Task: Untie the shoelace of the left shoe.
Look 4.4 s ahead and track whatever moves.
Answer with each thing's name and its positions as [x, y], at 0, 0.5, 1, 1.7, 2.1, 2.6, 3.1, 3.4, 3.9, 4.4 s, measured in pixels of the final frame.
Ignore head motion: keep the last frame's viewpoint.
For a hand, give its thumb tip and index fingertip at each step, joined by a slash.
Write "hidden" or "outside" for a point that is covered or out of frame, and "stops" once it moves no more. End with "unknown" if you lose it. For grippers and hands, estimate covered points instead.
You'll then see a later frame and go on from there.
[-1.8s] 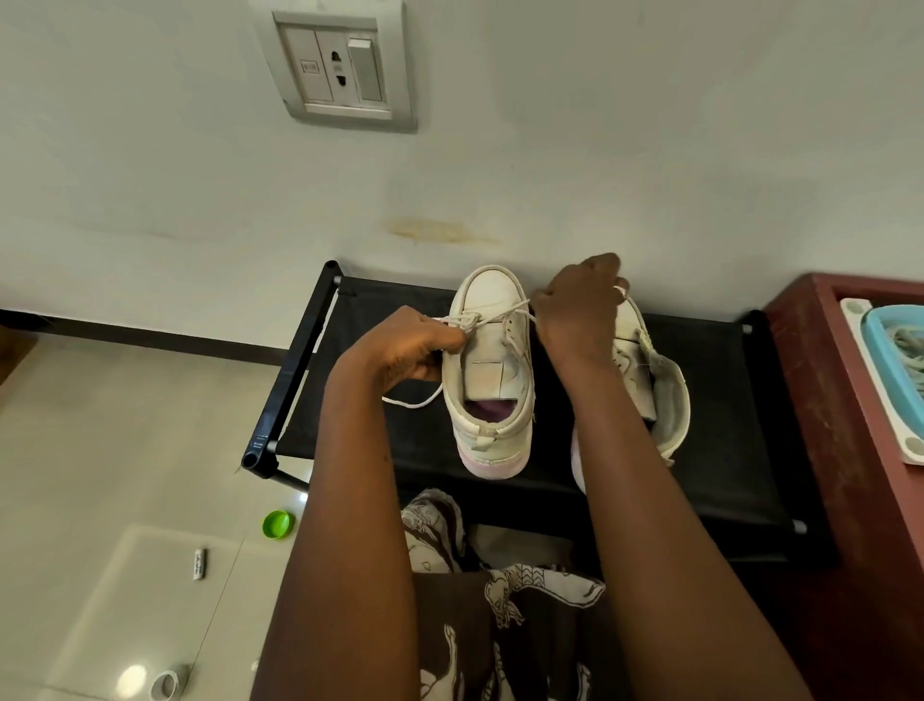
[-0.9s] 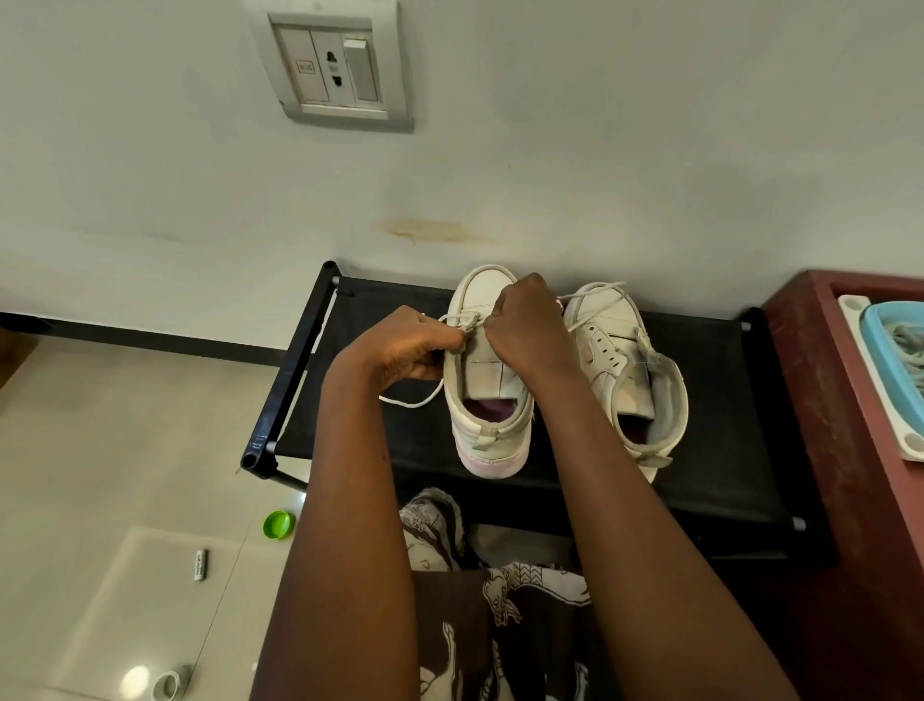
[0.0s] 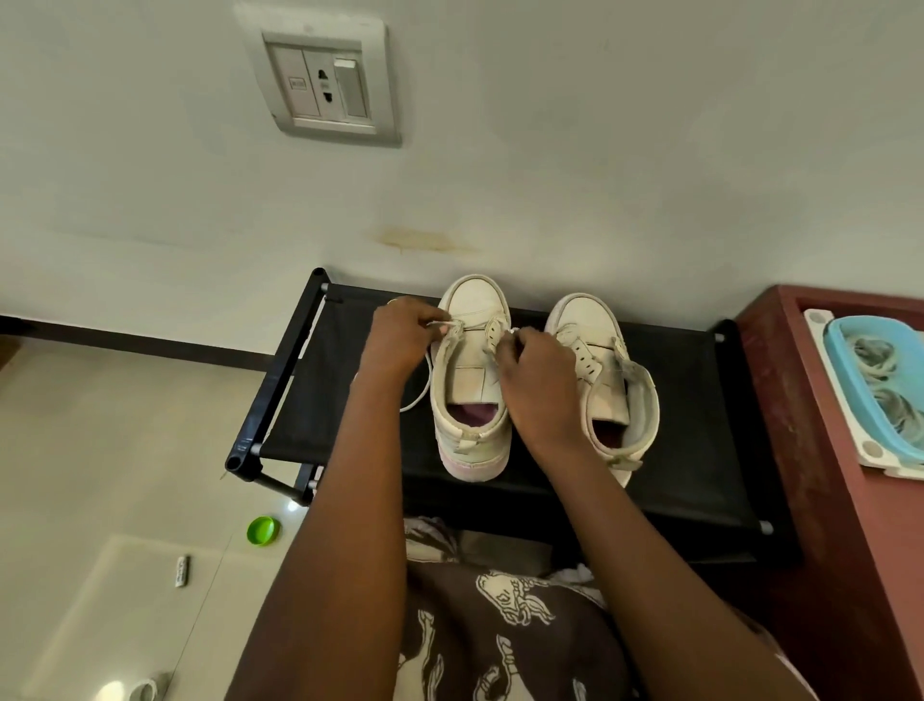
round white shoelace: [430, 361] [409, 336] [422, 367] [388, 350] [361, 353] [389, 348] [358, 355] [354, 372] [382, 360] [357, 355]
left hand: [446, 323]/[445, 310] [377, 324]/[385, 321] [439, 315]/[443, 309] [333, 349]/[327, 351] [438, 324]/[444, 315] [333, 328]/[329, 325] [445, 323]/[447, 314] [405, 319]/[416, 327] [348, 359]/[338, 357] [324, 332]/[349, 341]
right hand: [508, 334]/[508, 359] [512, 359]/[504, 334] [510, 358]/[504, 338] [510, 357]/[504, 353] [509, 356]/[504, 352] [510, 356]/[504, 351] [510, 357]/[504, 352] [508, 355]/[503, 352] [482, 355]/[484, 363] [354, 343]/[392, 334]

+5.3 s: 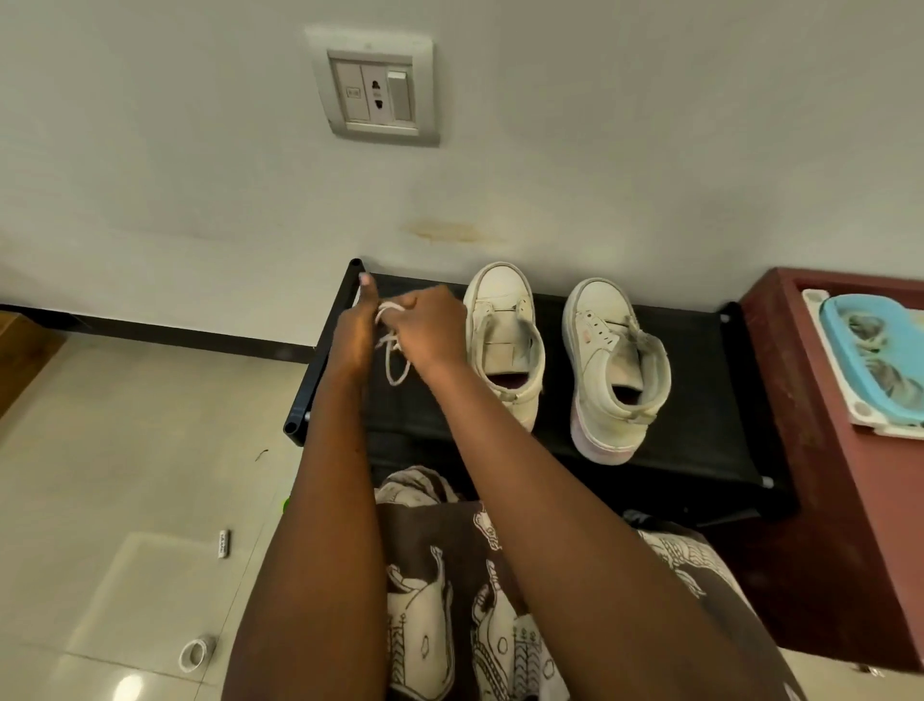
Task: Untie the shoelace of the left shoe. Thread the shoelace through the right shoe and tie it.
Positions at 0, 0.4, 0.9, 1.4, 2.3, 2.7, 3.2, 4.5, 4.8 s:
round white shoelace: [391, 338] [653, 288] outside [914, 509] stops
flat greyish shoelace: [888, 379] [888, 379] [888, 379] [888, 379] [856, 374] outside [762, 309] [636, 324] [629, 325]
left hand: [369, 273]/[413, 308] [674, 291]/[655, 304] outside outside/[889, 411] [851, 363]/[836, 346] outside/[889, 279] [745, 288]/[737, 294] [623, 318]/[617, 310] [620, 319]/[621, 310]
right hand: [390, 307]/[384, 314] [667, 256]/[664, 265] outside outside [900, 378]/[908, 359] outside [865, 290]/[857, 286] [647, 321]/[640, 314] [651, 318]/[638, 317]

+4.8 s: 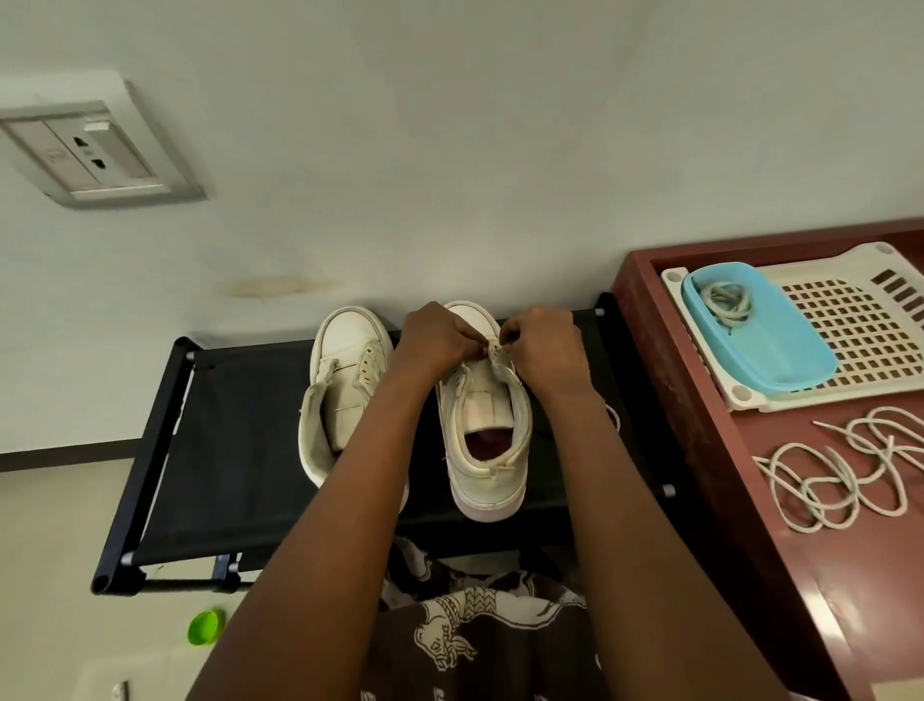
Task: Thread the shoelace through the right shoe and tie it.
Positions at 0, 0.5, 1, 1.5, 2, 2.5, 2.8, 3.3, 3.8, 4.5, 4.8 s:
flat greyish shoelace: [495, 348] [494, 347] [484, 332] [502, 354] [454, 339] [440, 352] [435, 349] [433, 347] [360, 317] [451, 352] [426, 347]
left hand: [481, 346]/[482, 334] [481, 344]/[483, 334] [471, 332]/[473, 315] [454, 292]/[468, 294] [449, 349]/[436, 343] [427, 355]/[431, 347] [430, 350]/[433, 349] [406, 336]/[422, 336] [222, 265]/[223, 249] [438, 336]/[427, 337] [389, 331]/[372, 325]
right hand: [515, 336]/[504, 336] [511, 338]/[494, 334] [493, 317]/[473, 309] [473, 305]/[462, 306] [453, 328]/[446, 322] [452, 338]/[440, 336] [458, 340]/[438, 330] [488, 321]/[463, 318] [504, 334]/[468, 320] [503, 323]/[479, 323] [508, 335]/[478, 332]

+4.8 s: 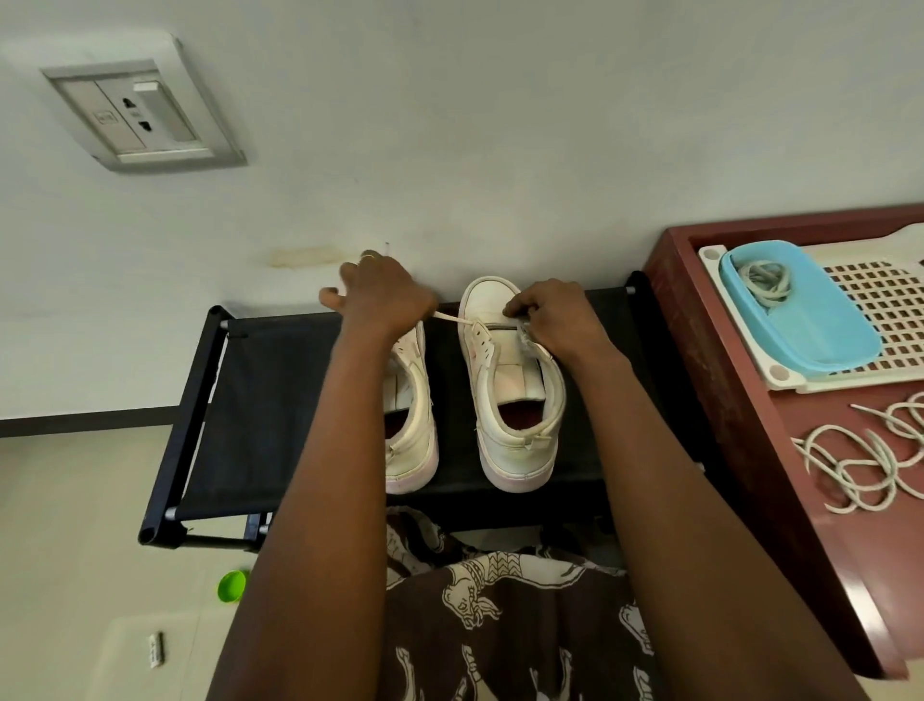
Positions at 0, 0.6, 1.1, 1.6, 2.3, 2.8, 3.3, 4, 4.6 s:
flat greyish shoelace: [459, 319] [457, 322] [537, 318] [596, 310] [473, 322] [494, 324] [499, 326] [527, 320] [518, 321]
left hand: [422, 303]/[405, 296] [400, 286]/[397, 255] [471, 318]/[465, 313] [469, 318]/[461, 313] [419, 302]/[415, 314] [453, 305]/[441, 298] [474, 311]/[463, 316] [463, 321]/[455, 328] [459, 314]/[430, 315]
right hand: [540, 309]/[509, 306] [550, 301]/[521, 296] [560, 311]/[568, 311] [630, 281]/[612, 269] [510, 331]/[503, 310] [544, 308]/[534, 305] [533, 314]/[530, 314] [533, 306]/[531, 320] [529, 326]/[522, 317]

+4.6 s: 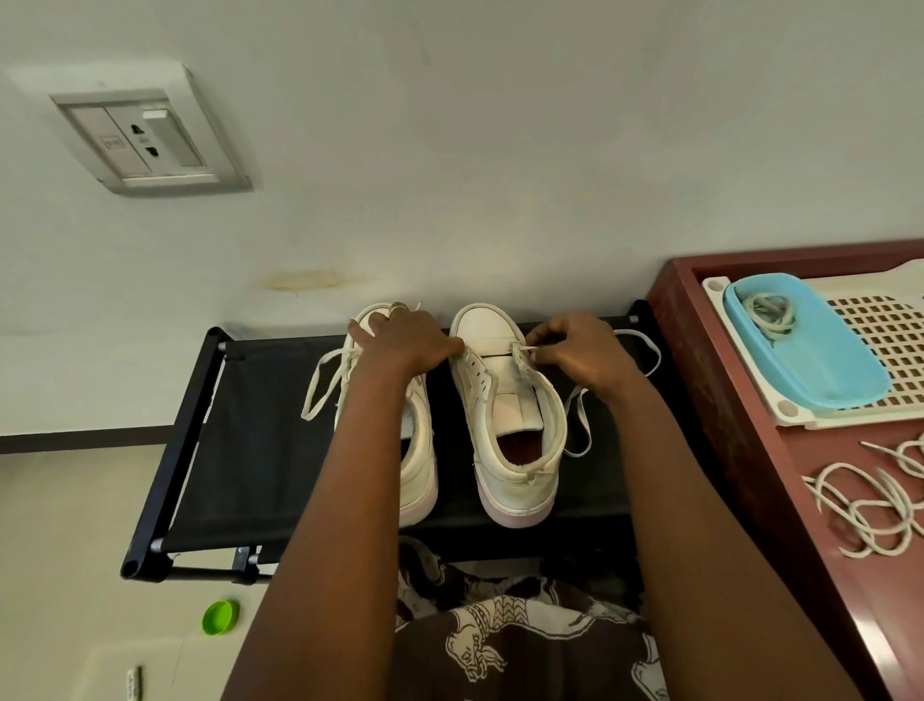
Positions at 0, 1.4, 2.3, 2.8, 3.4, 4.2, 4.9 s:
flat greyish shoelace: [520, 350] [573, 309] outside outside [547, 323] [498, 353] [498, 352]
left hand: [460, 342]/[431, 341] outside unknown
right hand: [531, 355]/[524, 345] [718, 76]/[721, 62] unknown

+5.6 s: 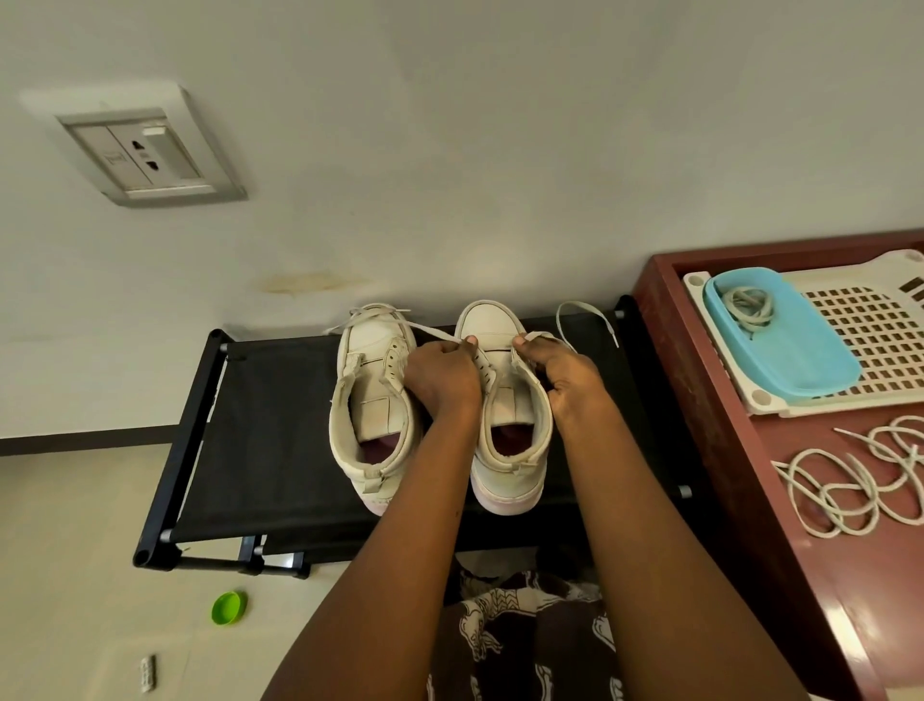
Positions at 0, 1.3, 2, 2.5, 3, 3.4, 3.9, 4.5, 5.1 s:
flat greyish shoelace: [491, 348] [531, 304] [492, 350] [495, 350] [524, 344] [547, 288] [530, 286] outside outside
white sneaker with pink sole (right foot): [504, 409] [502, 426] [506, 418] [504, 415] [503, 425] [487, 458] [486, 485] stops
left hand: [469, 333]/[472, 350] [385, 208]/[386, 181] [439, 362]/[413, 335] [479, 342]/[478, 354] [450, 301]/[454, 302] [410, 235]/[425, 216] [404, 142]/[428, 110] unknown
right hand: [507, 346]/[512, 344] [599, 153]/[588, 133] [509, 332]/[540, 353] [511, 342]/[523, 332] [522, 308]/[536, 304] [543, 193]/[566, 194] [577, 136]/[595, 99] outside unknown

